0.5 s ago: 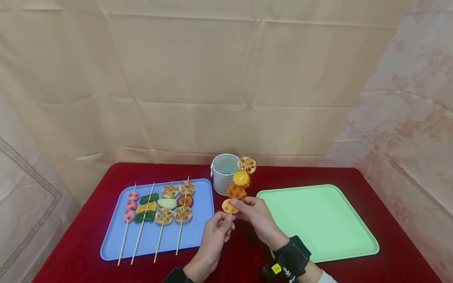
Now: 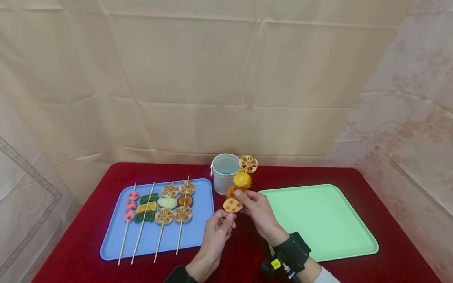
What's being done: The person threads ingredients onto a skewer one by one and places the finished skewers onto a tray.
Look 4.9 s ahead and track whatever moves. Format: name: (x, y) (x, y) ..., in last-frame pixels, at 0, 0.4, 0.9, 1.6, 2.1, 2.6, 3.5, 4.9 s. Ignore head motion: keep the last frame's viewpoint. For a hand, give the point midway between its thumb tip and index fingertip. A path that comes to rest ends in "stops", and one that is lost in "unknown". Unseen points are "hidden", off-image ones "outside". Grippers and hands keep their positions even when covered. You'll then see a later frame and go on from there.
right hand: (235, 192) (240, 186) (250, 172) (243, 177) (242, 178) (233, 194) (240, 182) (252, 169)

